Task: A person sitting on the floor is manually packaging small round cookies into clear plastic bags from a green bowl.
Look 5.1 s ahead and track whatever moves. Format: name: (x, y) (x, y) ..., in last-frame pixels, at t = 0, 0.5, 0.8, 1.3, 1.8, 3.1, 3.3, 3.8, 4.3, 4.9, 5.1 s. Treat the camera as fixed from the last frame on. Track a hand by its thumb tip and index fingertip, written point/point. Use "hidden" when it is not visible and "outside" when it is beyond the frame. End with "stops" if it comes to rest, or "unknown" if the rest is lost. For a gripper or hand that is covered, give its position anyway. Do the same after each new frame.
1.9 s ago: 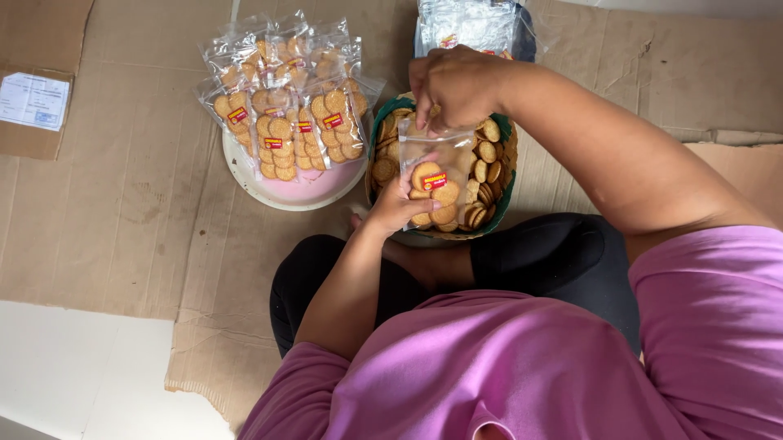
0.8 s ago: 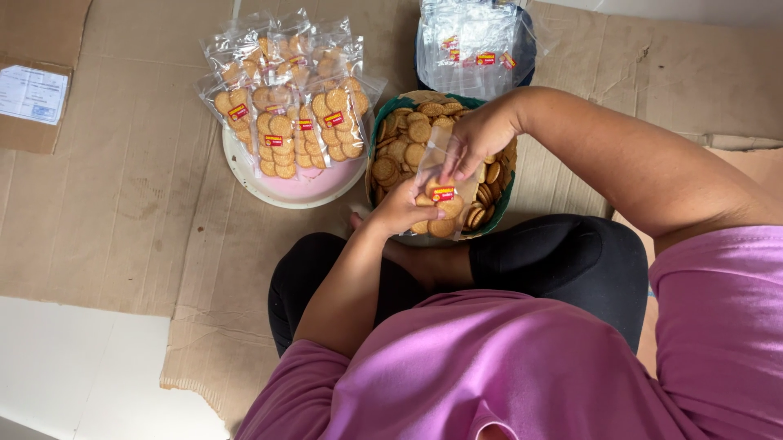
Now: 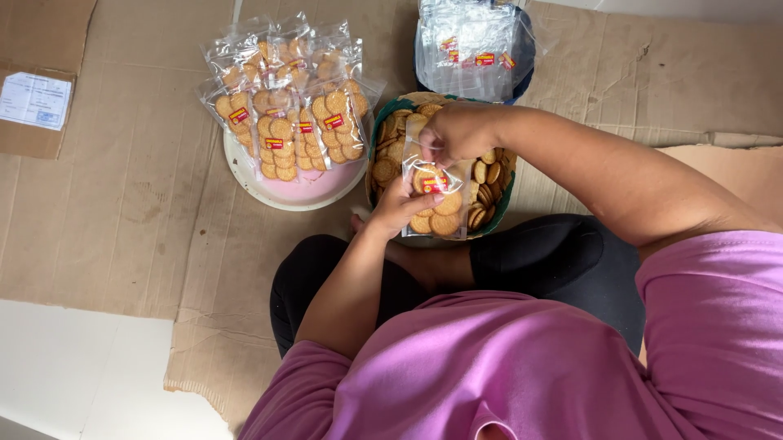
clear labelled cookie bag: (434, 193) (419, 172) (409, 162) (419, 170) (430, 178) stops
small round cookie: hidden hidden hidden hidden (470, 101) (444, 170) (443, 171) (443, 167) (443, 178) stops
left hand: (441, 204)/(436, 177) (424, 186)/(423, 168) (412, 177)/(410, 146) (425, 192)/(420, 163) (431, 201)/(436, 167) (439, 203)/(434, 185) (437, 198)/(432, 184) (430, 198)/(434, 189) (433, 200)/(432, 176) stops
right hand: (440, 166)/(428, 164) (422, 150)/(413, 140) (452, 102)/(445, 103) (464, 180)/(471, 175) (486, 95)/(488, 84) (449, 171)/(435, 168) (449, 164)/(438, 164) (446, 164)/(441, 160) (450, 174)/(443, 169) (447, 170)/(443, 166) (442, 171)/(439, 166)

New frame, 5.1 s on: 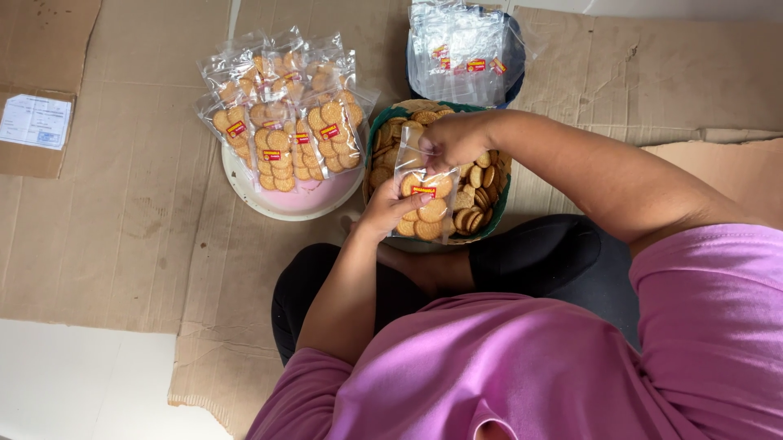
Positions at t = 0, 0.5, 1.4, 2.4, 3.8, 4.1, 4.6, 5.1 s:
clear labelled cookie bag: (425, 186) (424, 187) (420, 185) (406, 179) (423, 190) (423, 188) (417, 187) (416, 183)
small round cookie: (438, 183) (436, 186) (430, 184) (416, 176) hidden hidden hidden hidden
small round cookie: hidden hidden hidden (446, 155) (423, 170) (413, 171) (402, 168) (400, 169)
left hand: (430, 201)/(429, 177) (428, 199)/(424, 174) (429, 196)/(424, 166) (412, 186)/(402, 155) (433, 203)/(428, 179) (431, 201)/(426, 175) (417, 180)/(419, 173) (416, 174)/(414, 160)
right hand: (435, 174)/(432, 170) (439, 173)/(428, 171) (436, 176)/(437, 168) (444, 163)/(445, 156) (436, 181)/(438, 167) (428, 170)/(428, 160) (418, 160)/(416, 156) (459, 171)/(464, 152)

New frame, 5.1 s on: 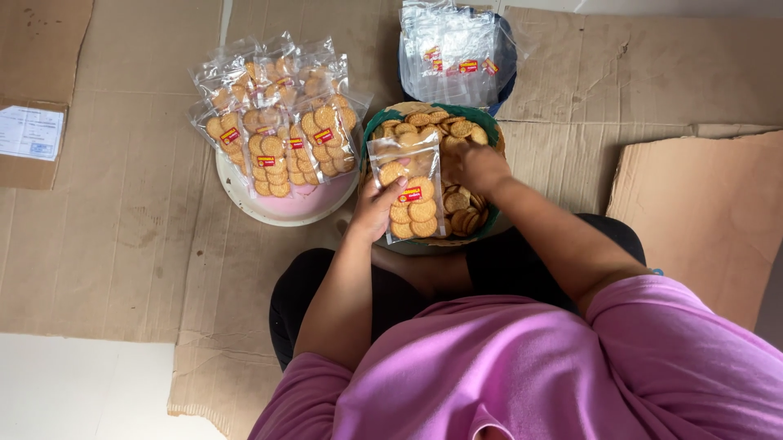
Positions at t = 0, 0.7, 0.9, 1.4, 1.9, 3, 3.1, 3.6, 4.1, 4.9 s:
clear labelled cookie bag: (409, 188) (408, 191) (411, 192) (413, 196) (417, 200) (416, 206) (415, 205) (408, 201) stops
small round cookie: (393, 175) (393, 175) (396, 177) (402, 181) (406, 183) (406, 186) (406, 186) (401, 184) (393, 183) (388, 186)
small round cookie: hidden (461, 143) (464, 128) (454, 115) (431, 149) (427, 183) (431, 185) (422, 182) (416, 182) (411, 186)
left hand: (409, 179)/(406, 165) (411, 183)/(408, 168) (416, 186)/(412, 172) (421, 192)/(418, 179) (422, 198)/(421, 182) (420, 209)/(418, 184) (418, 204)/(417, 183) (422, 209)/(412, 177) (416, 202)/(403, 169) (411, 197)/(401, 174)
right hand: (452, 174)/(456, 155) (466, 140)/(464, 137) (472, 125)/(471, 122) (456, 120)/(470, 96) (434, 156)/(436, 138) (420, 173)/(425, 168) (418, 177)/(428, 175) (424, 184)/(420, 169) (412, 171)/(407, 167) (403, 177)/(395, 172)

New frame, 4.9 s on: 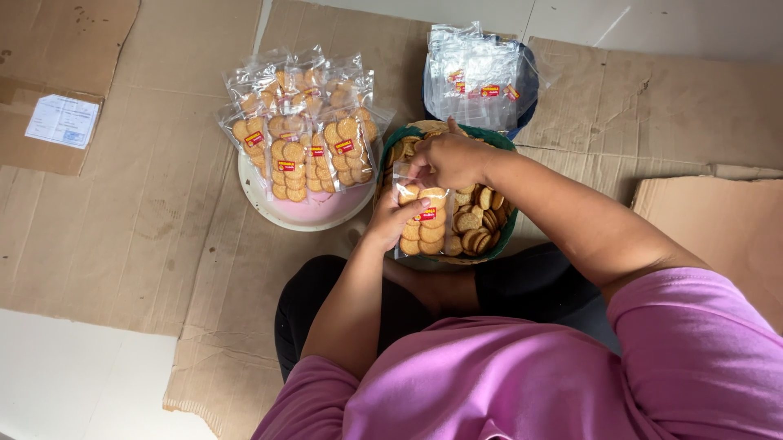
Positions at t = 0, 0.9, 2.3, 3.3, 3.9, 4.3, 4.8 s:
clear labelled cookie bag: (422, 214) (423, 215) (445, 224) (446, 227) (444, 224) (441, 223) (449, 217)
small round cookie: (409, 194) (409, 197) (431, 210) (433, 214) (431, 209) (432, 207) (437, 205)
small round cookie: (432, 197) (434, 202) (452, 212) (454, 215) (453, 210) (452, 211) (459, 208)
left hand: (431, 207)/(423, 184) (426, 197)/(427, 188) (422, 185)/(427, 191) (438, 193)/(440, 191) (429, 186)/(430, 183) (422, 185)/(425, 185) (422, 186)/(420, 187)
right hand: (425, 187)/(417, 181) (433, 188)/(426, 180) (462, 184)/(462, 192) (445, 191)/(447, 192) (456, 186)/(458, 189) (458, 189)/(461, 189) (470, 183)/(475, 190)

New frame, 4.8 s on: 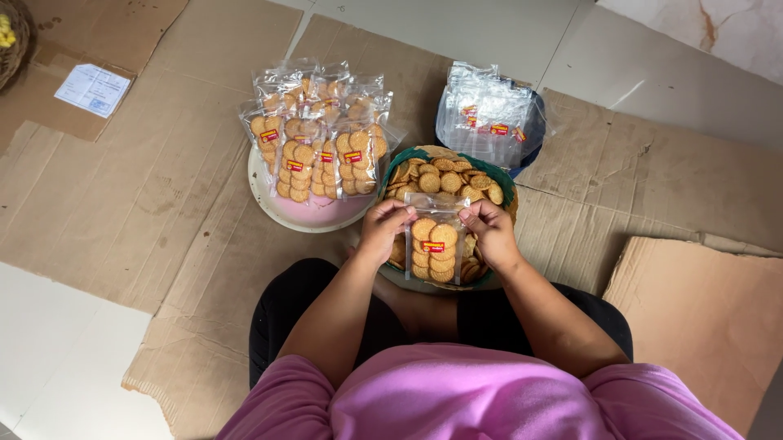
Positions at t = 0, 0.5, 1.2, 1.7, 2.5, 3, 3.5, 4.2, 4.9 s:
clear labelled cookie bag: (434, 242) (436, 242) (429, 205) (297, 162) (341, 177) stops
clear labelled cookie bag: hidden hidden hidden hidden (500, 94) (508, 111) (455, 177) (429, 247) (439, 260)
sealed bag of cookies: (296, 163) (296, 163) (296, 163) (292, 158) (284, 151) (288, 155) (308, 177) stops
small round cookie: (423, 229) (426, 229) (420, 194) (287, 160) hidden hidden hidden hidden hidden
small round cookie: (444, 235) (445, 235) (438, 205) (305, 158) hidden hidden hidden hidden hidden
left hand: (412, 208)/(410, 208) (416, 208)/(413, 209) (427, 218)/(418, 191) (303, 178)/(272, 158) (306, 195)/(301, 155) (335, 186)/(324, 156) (422, 175)/(415, 151) (393, 200)/(443, 186) (435, 225)/(470, 214)
right hand: (458, 213)/(462, 220) (457, 214)/(463, 221) (470, 192)/(468, 183) (524, 173)/(523, 165) (486, 140)/(499, 104) (520, 155)/(519, 131) (469, 228)/(451, 218) (441, 225)/(451, 184) (461, 241)/(463, 233)

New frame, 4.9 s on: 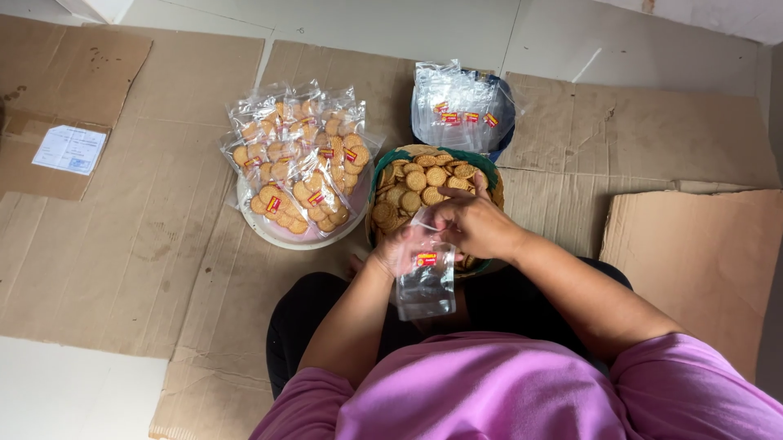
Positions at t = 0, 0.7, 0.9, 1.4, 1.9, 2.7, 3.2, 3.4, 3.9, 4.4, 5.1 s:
clear labelled cookie bag: (426, 264) (427, 252) (424, 251) (407, 240) (408, 235) (405, 232) (411, 232) (415, 236) (420, 246) (434, 233) (424, 214)
small round cookie: hidden hidden hidden hidden hidden hidden (466, 185) (465, 178) (425, 225) (428, 209) (411, 199)
left hand: (415, 230)/(448, 213) (430, 223)/(454, 221) (426, 216)/(450, 219) (379, 197)/(430, 197) (379, 195)/(433, 198) (371, 192)/(428, 194) (381, 193)/(434, 199) (390, 195)/(440, 203) (404, 195)/(449, 211) (442, 226)/(438, 207) (428, 209)/(423, 188)
right hand: (444, 241)/(444, 234) (458, 253)/(463, 241) (453, 247)/(457, 234) (422, 266)/(420, 256) (439, 261)/(437, 241) (450, 255)/(441, 230) (473, 188)/(472, 169) (473, 182)/(478, 165) (443, 231)/(432, 218) (441, 216)/(434, 201) (466, 230)/(478, 226)

